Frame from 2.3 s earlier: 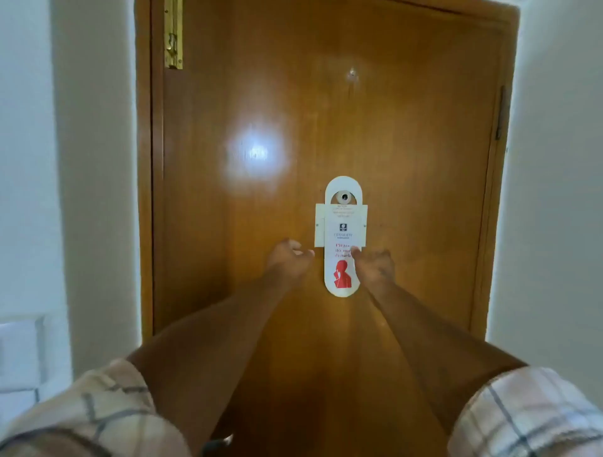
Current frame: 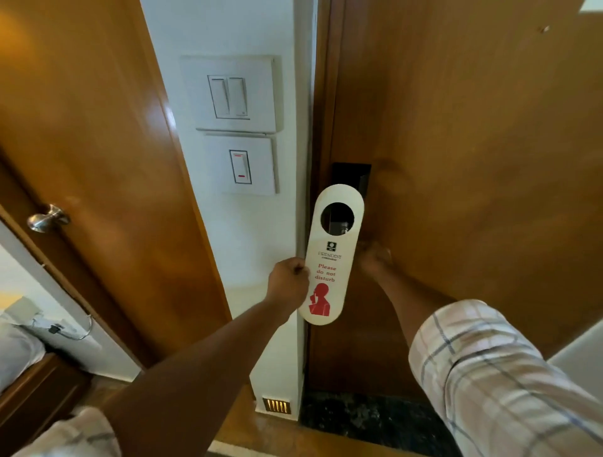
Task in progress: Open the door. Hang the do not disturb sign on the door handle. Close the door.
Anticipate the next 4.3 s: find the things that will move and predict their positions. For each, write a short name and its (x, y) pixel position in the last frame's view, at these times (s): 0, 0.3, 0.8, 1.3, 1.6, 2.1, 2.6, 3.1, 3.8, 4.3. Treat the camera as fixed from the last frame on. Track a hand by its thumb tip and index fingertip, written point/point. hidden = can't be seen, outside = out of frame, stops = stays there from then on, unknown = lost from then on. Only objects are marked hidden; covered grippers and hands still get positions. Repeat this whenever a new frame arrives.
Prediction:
white do not disturb sign: (331, 255) (298, 317) outside hidden hidden outside outside hidden hidden hidden
brown wooden door with lever handle: (462, 160) (527, 197) outside hidden hidden outside outside outside outside outside
left hand: (306, 268)/(316, 268) (271, 331)/(280, 326) outside outside outside outside outside outside unknown
right hand: (355, 241)/(354, 254) (375, 291)/(372, 316) outside unknown

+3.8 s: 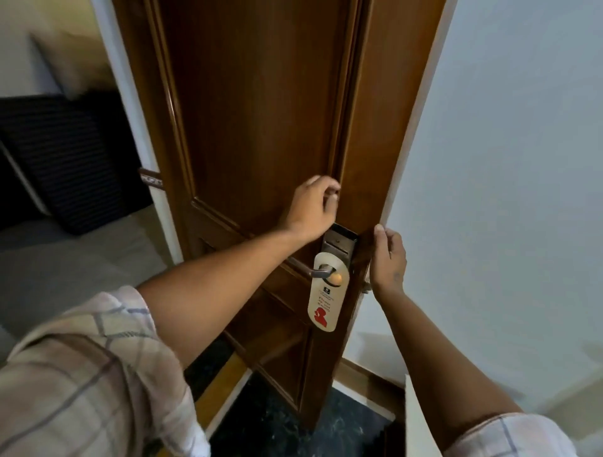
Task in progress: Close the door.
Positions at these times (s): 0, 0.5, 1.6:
brown wooden door with lever handle: (273, 174) (212, 192) (7, 155)
left hand: (334, 196)/(339, 187) (268, 202)/(201, 124) outside
right hand: (381, 227)/(372, 232) (276, 275)/(261, 280) outside

